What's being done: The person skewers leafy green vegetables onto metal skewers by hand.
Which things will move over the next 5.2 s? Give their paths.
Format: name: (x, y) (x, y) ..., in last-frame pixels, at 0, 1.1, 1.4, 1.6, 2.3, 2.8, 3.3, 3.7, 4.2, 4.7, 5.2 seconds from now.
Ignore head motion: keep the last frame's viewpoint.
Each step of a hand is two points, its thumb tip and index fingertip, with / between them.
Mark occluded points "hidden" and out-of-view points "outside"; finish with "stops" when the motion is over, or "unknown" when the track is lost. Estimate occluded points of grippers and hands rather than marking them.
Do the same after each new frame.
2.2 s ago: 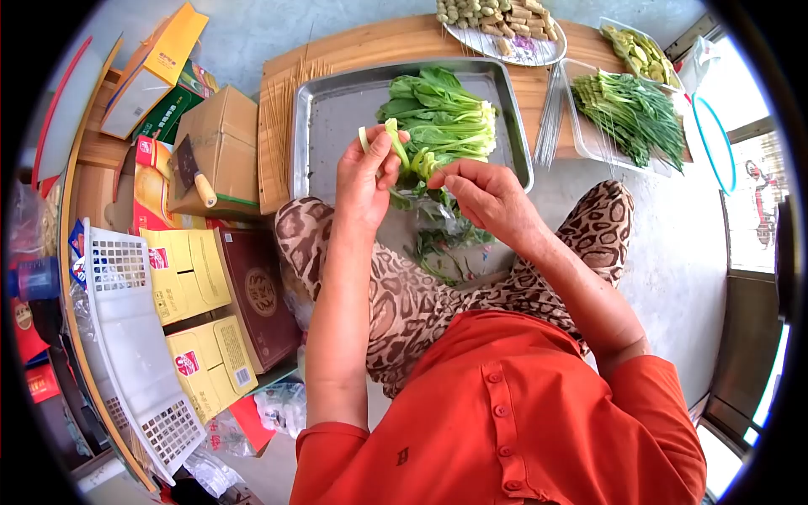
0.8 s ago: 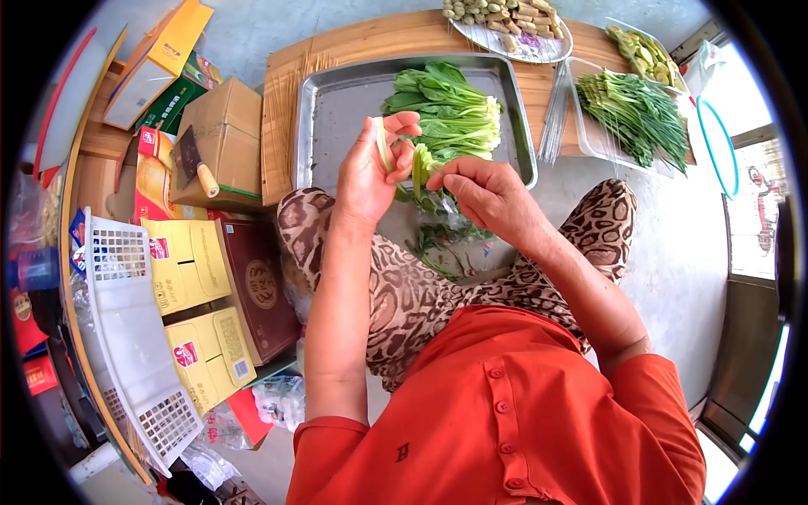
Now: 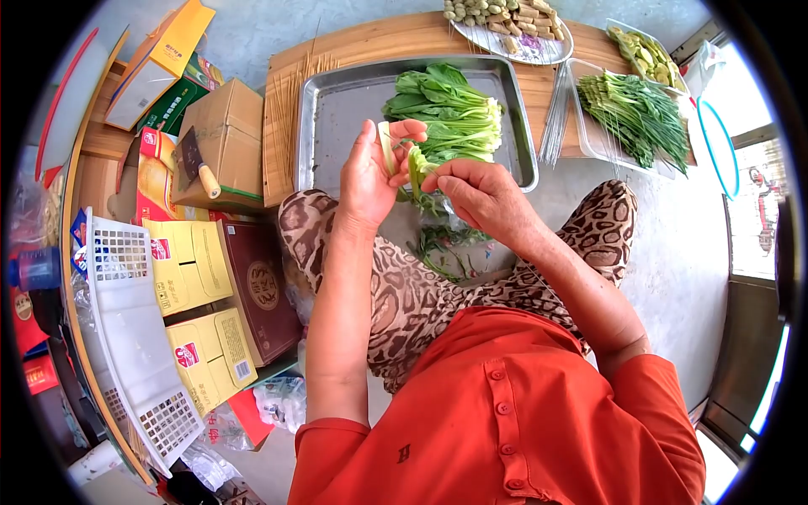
metal skewer threaded with leafy greens: (419, 170) (432, 170) (436, 180) (446, 188) (539, 215) (549, 219) (542, 221) (527, 211) (491, 174) (450, 162) (448, 162)
small bunch of leafy green stalks: (389, 151) (417, 167) (422, 181) hidden hidden hidden hidden hidden hidden hidden hidden
small bunch of leafy green stalks: hidden hidden hidden hidden hidden hidden (443, 103) (405, 113) (394, 136) (391, 154) (395, 156)
left hand: (365, 119)/(417, 125) (417, 139)/(446, 145) (436, 149)/(453, 164) (458, 168)/(469, 176) (475, 164)/(475, 155) (473, 150)/(475, 136) (450, 106)/(444, 100) (399, 95)/(401, 83) (389, 107)/(395, 101) (386, 122)/(401, 121) (396, 122)/(410, 125)
right hand: (445, 182)/(433, 193) (459, 167)/(455, 187) (464, 173)/(466, 193) (473, 181)/(474, 196) (552, 227)/(545, 237) (558, 232)/(552, 243) (557, 232)/(551, 243) (545, 219)/(539, 231) (517, 182)/(507, 198) (473, 174)/(467, 188) (470, 175)/(467, 189)

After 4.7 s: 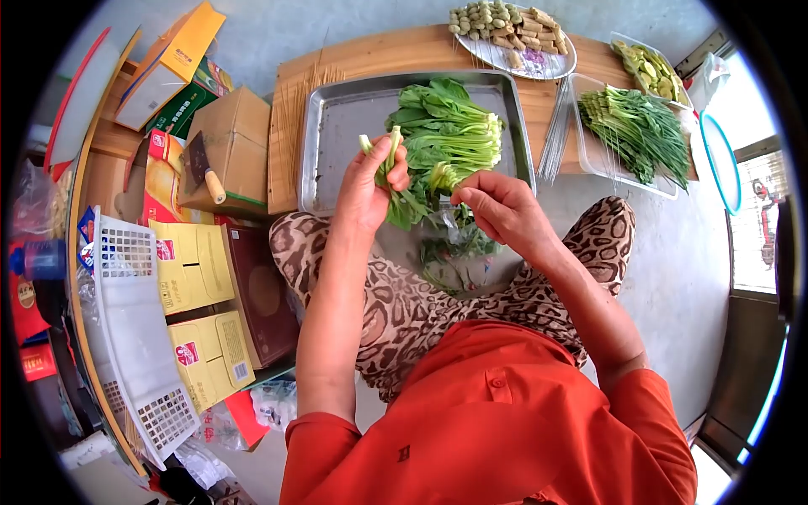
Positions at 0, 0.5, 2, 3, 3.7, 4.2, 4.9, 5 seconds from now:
metal skewer threaded with leafy greens: (443, 181) (442, 180) (435, 153) (466, 151) (458, 167) (454, 173) (448, 181) (448, 178)
small bunch of leafy green stalks: (388, 170) (392, 172) (433, 197) (411, 166) stops
left hand: (384, 140)/(398, 138) (393, 140)/(407, 142) (460, 193)/(464, 195) (425, 154)/(438, 153) (407, 145)/(408, 137) (406, 145)/(415, 138) (416, 153)/(421, 145) (423, 156)/(428, 152)
right hand: (465, 192)/(460, 206) (462, 193)/(459, 207) (456, 172)/(452, 163) (482, 164)/(482, 168) (487, 184)/(470, 194) unknown

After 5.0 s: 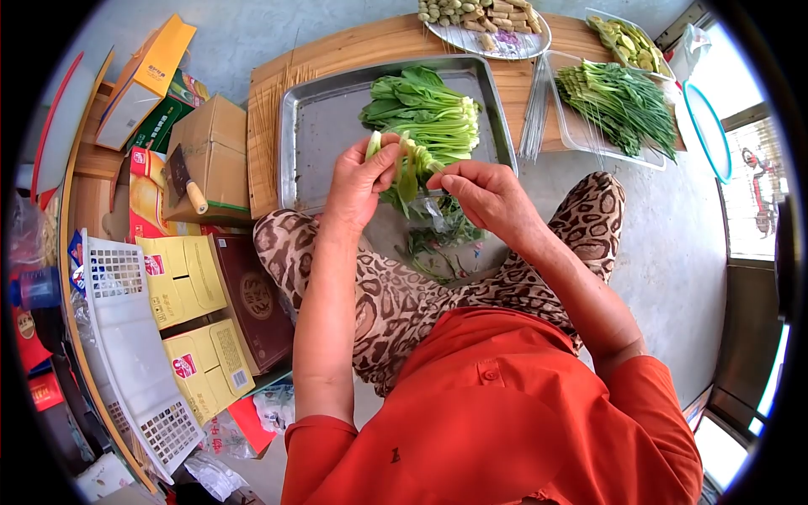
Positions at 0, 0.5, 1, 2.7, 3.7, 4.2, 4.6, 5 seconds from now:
metal skewer threaded with leafy greens: (418, 164) (427, 156) (419, 170) (413, 171) (414, 171) (410, 171) (409, 165) (409, 178)
left hand: (391, 144)/(398, 140) (377, 133)/(396, 131) (366, 134)/(373, 127) unknown

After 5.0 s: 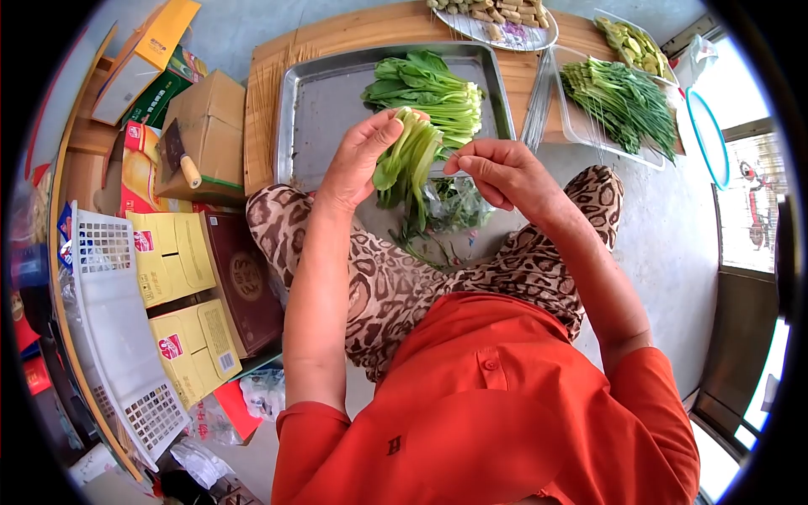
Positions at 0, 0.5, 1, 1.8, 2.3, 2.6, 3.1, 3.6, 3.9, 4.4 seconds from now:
metal skewer threaded with leafy greens: (415, 151) (421, 167) (437, 165) hidden hidden hidden (533, 213) stops
left hand: (397, 119)/(418, 116) (422, 143)/(431, 136) (435, 148)/(438, 133) (456, 121)/(458, 113) (452, 117)/(454, 107) (449, 119)/(448, 104) (450, 123)/(457, 109) (442, 112)/(448, 102) (453, 113)/(456, 99) (456, 120)/(460, 108)

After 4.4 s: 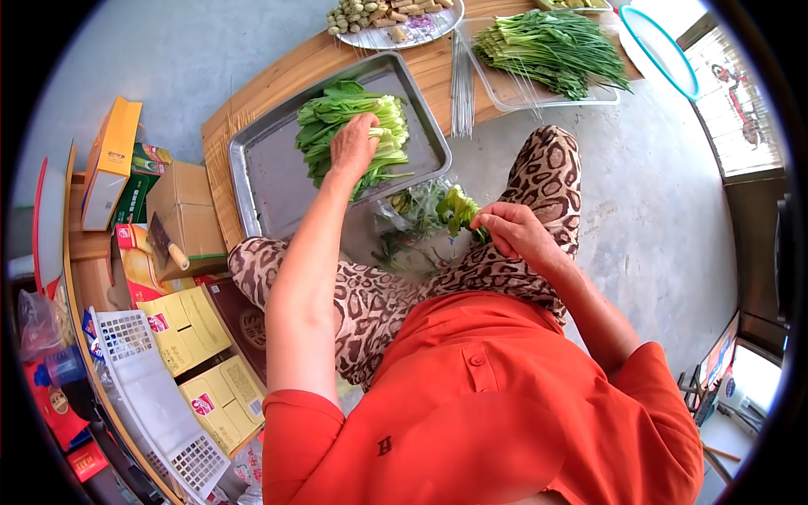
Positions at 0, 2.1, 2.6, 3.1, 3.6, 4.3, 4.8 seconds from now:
metal skewer threaded with leafy greens: (458, 208) (327, 183) (329, 182) (330, 180) (327, 167) (323, 176) (319, 182)
small bunch of leafy green stalks: hidden (294, 181) (296, 179) (297, 177) (308, 170) (295, 174) (294, 174)
left hand: (376, 140)/(375, 128) (289, 161)/(283, 153) (292, 159)/(284, 151) (298, 160)/(289, 149) (307, 159)/(309, 147) (284, 156)/(288, 151) (285, 156)/(287, 151)
right hand: (484, 218)/(478, 231) (357, 185)/(353, 203) unknown

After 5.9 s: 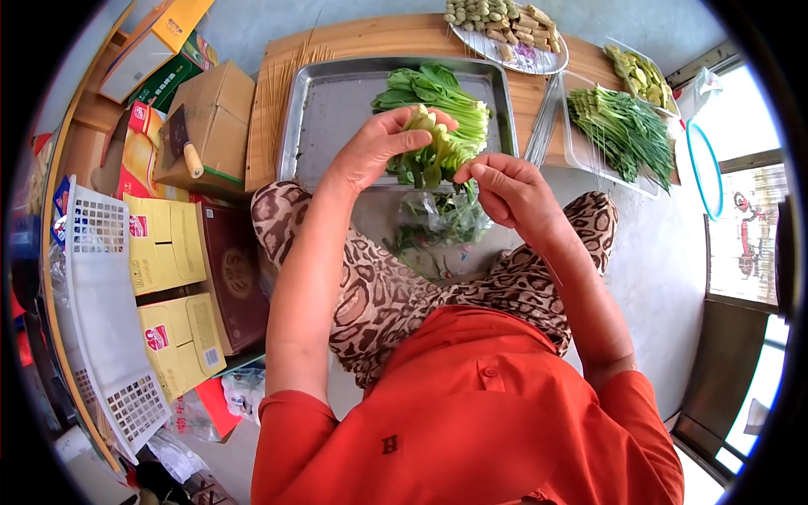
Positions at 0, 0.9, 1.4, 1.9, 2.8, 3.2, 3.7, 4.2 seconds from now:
metal skewer threaded with leafy greens: (434, 148) (418, 155) (418, 156) (419, 156) (631, 94) (633, 105) (627, 108) (629, 114)
left hand: (430, 130)/(442, 120) (432, 150)/(427, 135) (433, 153)/(432, 134) (418, 129)/(431, 127) (400, 108)/(410, 109) (414, 112)/(422, 114) (424, 119)/(430, 120) (373, 117)/(373, 110)
right hand: (477, 166)/(460, 182) (479, 176)/(467, 189) (475, 173)/(464, 185) (479, 171)/(468, 183) (664, 127)/(648, 120) (624, 112)/(624, 121) (606, 120)/(605, 124) (621, 141)/(621, 139)

